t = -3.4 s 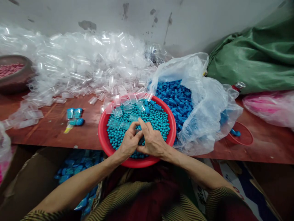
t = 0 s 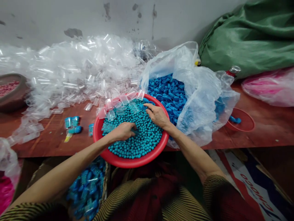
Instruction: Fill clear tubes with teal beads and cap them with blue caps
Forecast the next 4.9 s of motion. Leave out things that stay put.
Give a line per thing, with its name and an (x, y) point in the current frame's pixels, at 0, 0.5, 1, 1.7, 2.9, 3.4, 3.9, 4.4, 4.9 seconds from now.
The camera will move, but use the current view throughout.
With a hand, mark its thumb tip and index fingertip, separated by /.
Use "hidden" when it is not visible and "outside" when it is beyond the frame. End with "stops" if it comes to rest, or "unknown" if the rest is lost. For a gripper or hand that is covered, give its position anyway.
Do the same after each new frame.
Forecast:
clear bead tube with blue cap: (135, 129) (140, 124) (144, 123) (137, 124) (134, 127) (133, 127) (133, 129) (81, 125) (84, 131)
left hand: (135, 134)/(137, 130) (144, 121)/(142, 122) (148, 125)/(147, 123) (140, 128)/(140, 123) (137, 128)/(137, 122) (137, 131)/(137, 120) (138, 129)/(137, 126) (83, 127)/(80, 121) (121, 141)/(129, 138)
right hand: (146, 110)/(141, 105) (149, 113)/(143, 110) (145, 114)/(143, 111) (141, 119)/(143, 121) (141, 122)/(142, 114) (131, 143)/(132, 119) (129, 142)/(132, 122) (138, 129)/(135, 123) (150, 105)/(150, 101)

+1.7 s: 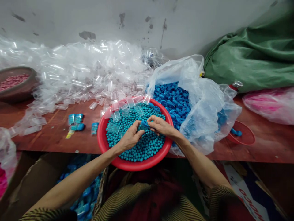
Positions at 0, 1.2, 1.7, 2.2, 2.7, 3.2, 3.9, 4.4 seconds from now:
clear bead tube with blue cap: (142, 126) (139, 130) (137, 130) (137, 132) (86, 123) (89, 129) (94, 139) (94, 139)
clear bead tube with blue cap: hidden hidden hidden hidden (125, 138) (125, 136) (134, 133) (140, 131)
left hand: (144, 131)/(145, 126) (143, 131)/(142, 125) (142, 133)/(142, 123) (143, 131)/(143, 129) (89, 125)/(86, 118) (125, 142)/(132, 140) (137, 140)/(138, 135) (149, 130)/(146, 132)
right hand: (146, 122)/(148, 125) (147, 125)/(148, 118) (135, 145)/(138, 122) (133, 144)/(137, 125) (142, 132)/(140, 126) (155, 109)/(155, 106) (152, 126)/(145, 127) (151, 117)/(149, 114)

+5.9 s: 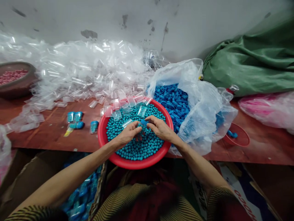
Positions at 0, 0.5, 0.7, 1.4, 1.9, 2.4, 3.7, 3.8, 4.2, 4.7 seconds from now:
clear bead tube with blue cap: (142, 127) (140, 128) (139, 127) (140, 128) (140, 129) (139, 131) (139, 131) (139, 133) (96, 122) (84, 114)
left hand: (145, 127)/(143, 128) (143, 129)/(143, 125) (143, 129)/(143, 126) (140, 129)/(142, 121) (141, 130)/(142, 121) (140, 132)/(142, 126) (143, 132)/(142, 129) (143, 133)/(143, 130) (97, 123)/(95, 116) (103, 136)/(101, 127)
right hand: (147, 124)/(143, 121) (146, 126)/(139, 121) (147, 128)/(139, 124) (146, 130)/(142, 130) (146, 131)/(140, 130) (143, 133)/(137, 132) (133, 146)/(136, 125) (133, 146)/(136, 125) (139, 136)/(139, 120) (138, 142)/(135, 132)

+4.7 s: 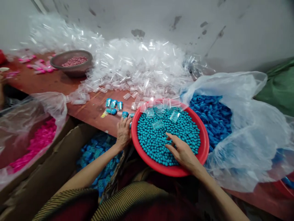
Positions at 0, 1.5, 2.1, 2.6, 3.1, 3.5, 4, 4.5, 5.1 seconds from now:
clear bead tube with blue cap: (124, 115) (110, 114) stops
clear plastic tube: (158, 125) (158, 124) (165, 129) (171, 133) hidden hidden hidden hidden hidden
handful of blue caps: hidden hidden hidden hidden hidden hidden (203, 109) (209, 107) (208, 113)
right hand: (167, 145)/(164, 134) (160, 130)/(156, 126) (167, 139)/(161, 135) (174, 137)/(171, 134) (198, 113)/(193, 110) (215, 105)/(215, 101) (220, 106)/(213, 110) (216, 104)/(211, 104) (214, 108)/(210, 105)

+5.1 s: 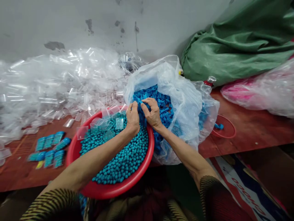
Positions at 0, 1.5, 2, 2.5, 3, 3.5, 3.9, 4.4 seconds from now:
clear bead tube with blue cap: hidden (116, 149) (124, 148) (128, 142) (122, 144) (117, 147) (114, 149) (112, 150)
handful of blue caps: (142, 109) (125, 133) stops
left hand: (135, 102)/(139, 106) (116, 152)/(115, 147) (125, 151)/(125, 147) (132, 147)/(132, 141) (128, 147)/(127, 144) (118, 148)/(118, 148) (115, 150)/(115, 147) (116, 153)/(119, 143)
right hand: (142, 104)/(140, 102) (131, 149)/(130, 144) (128, 147)/(126, 142) (131, 142)/(131, 136) (132, 137)/(138, 132) (123, 146)/(120, 139) (121, 145)/(116, 141) (122, 150)/(114, 149)

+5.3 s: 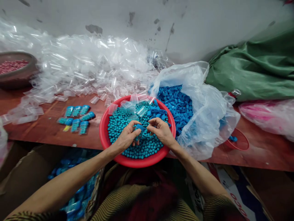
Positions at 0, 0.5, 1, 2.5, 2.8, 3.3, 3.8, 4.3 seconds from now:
clear bead tube with blue cap: (139, 129) (141, 127) (139, 129) (109, 124) (90, 121) (97, 119) stops
clear plastic tube: hidden hidden hidden hidden (131, 111) (133, 114) (134, 121) (136, 134)
left hand: (143, 129)/(141, 125) (144, 129)/(143, 121) (147, 130)/(144, 127) (113, 126)/(112, 120) (95, 122)/(93, 118) (120, 119)/(119, 116) (133, 124)/(132, 120) (135, 139)/(136, 136)
right hand: (146, 127)/(147, 122) (139, 136)/(139, 123) (135, 144)/(138, 122) (138, 142)/(136, 129) (146, 132)/(146, 128) (134, 121)/(131, 120) (139, 123)/(136, 121) (140, 135)/(136, 136)

